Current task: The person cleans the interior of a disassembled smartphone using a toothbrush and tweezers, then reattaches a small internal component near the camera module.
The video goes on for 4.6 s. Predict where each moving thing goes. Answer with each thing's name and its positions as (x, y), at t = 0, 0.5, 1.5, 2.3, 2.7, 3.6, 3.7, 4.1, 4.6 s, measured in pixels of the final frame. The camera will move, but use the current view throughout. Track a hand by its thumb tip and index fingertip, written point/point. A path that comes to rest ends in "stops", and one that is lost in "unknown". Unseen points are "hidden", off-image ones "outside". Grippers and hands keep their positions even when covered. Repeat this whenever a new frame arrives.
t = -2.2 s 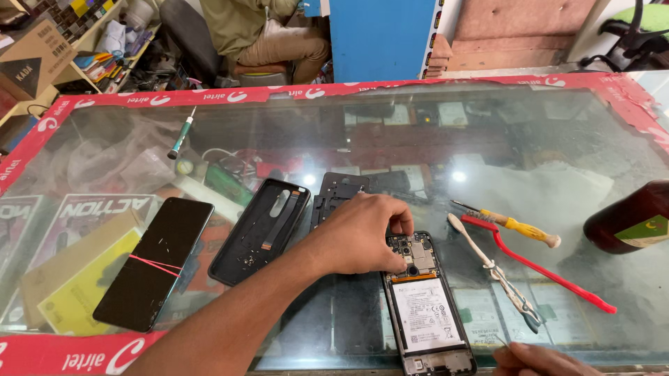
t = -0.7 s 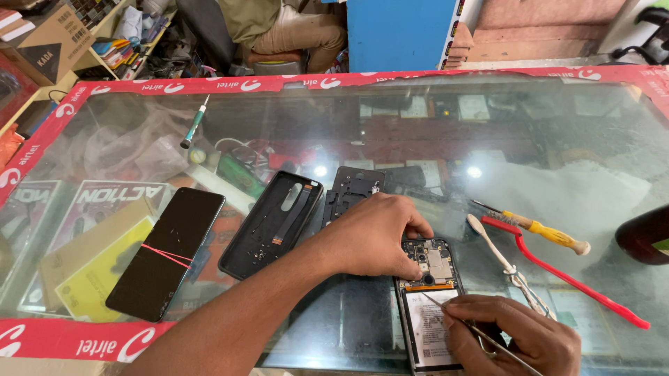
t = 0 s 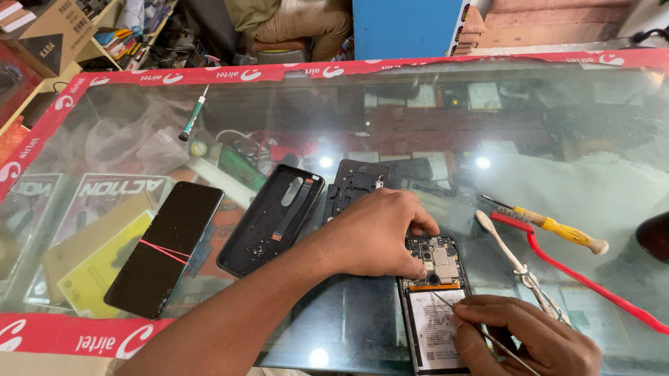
metal tweezers: (497, 343) (489, 342) (507, 359) (517, 356) (514, 354) stops
right hand: (465, 323)/(466, 312) (468, 331)/(469, 319) (468, 329)/(472, 318) (481, 323)/(489, 318) (475, 321)/(483, 307) (476, 323)/(482, 311) stops

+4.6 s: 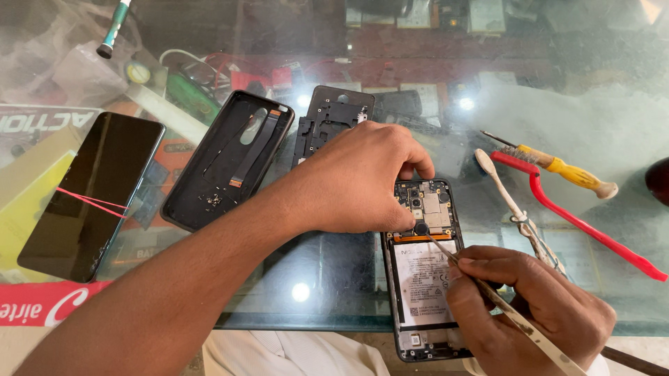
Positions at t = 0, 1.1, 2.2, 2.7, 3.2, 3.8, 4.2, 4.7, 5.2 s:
left hand: (405, 219)/(424, 177) (406, 235)/(420, 224) (417, 241)/(416, 229) (420, 244)/(410, 229) (417, 242)/(409, 230) stops
right hand: (467, 275)/(471, 263) (470, 273)/(481, 262) (490, 264)/(501, 258) (470, 272)/(483, 270) stops

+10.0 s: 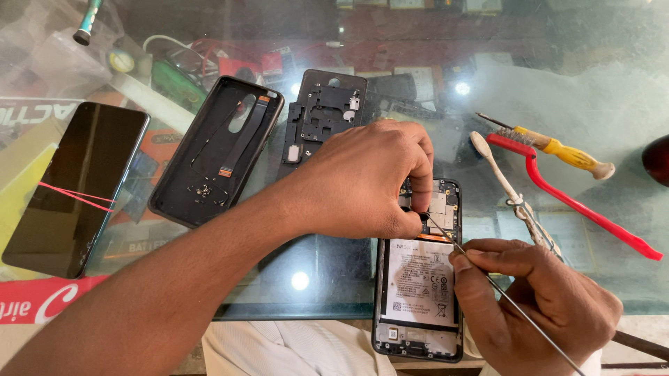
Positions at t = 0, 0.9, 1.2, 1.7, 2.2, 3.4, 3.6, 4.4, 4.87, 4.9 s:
opened smartphone with exposed battery: (418, 266) (423, 258) (420, 256) (425, 247) stops
metal tweezers: (505, 296) (529, 308) (533, 295) (519, 297) (515, 284) (514, 303) (513, 304) (507, 305) stops
left hand: (408, 230)/(406, 216) (404, 214)/(398, 194) (402, 208)/(403, 190) (389, 225)/(399, 186) (388, 225)/(400, 181) (405, 210)/(406, 181) (408, 212)/(413, 176) (417, 214)/(427, 162) stops
right hand: (466, 254)/(481, 257) (490, 259)/(462, 230) (512, 253)/(482, 222) (494, 251)/(482, 238) (520, 247)/(490, 235) (471, 262)/(476, 259) (466, 264)/(473, 259) stops

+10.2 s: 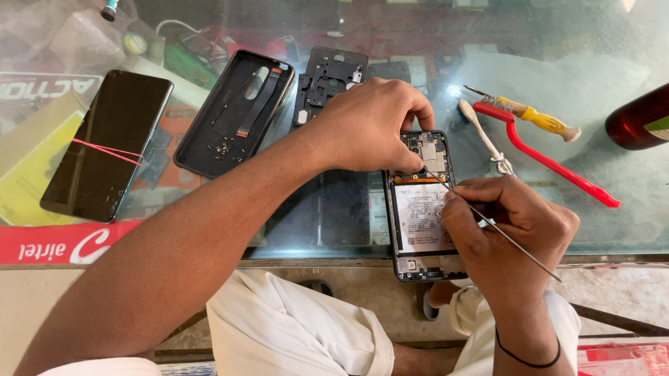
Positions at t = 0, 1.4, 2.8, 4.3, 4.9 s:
metal tweezers: (492, 225) (495, 226) (496, 238) (518, 227) (528, 252)
left hand: (413, 171)/(420, 132) (412, 172)/(419, 132) (412, 172)/(419, 132) (415, 179)/(422, 136) (407, 146)/(417, 137)
right hand: (455, 193)/(465, 194) (458, 196)/(466, 199) (462, 204)/(466, 202) (495, 180)/(478, 182) (492, 209)/(495, 200)

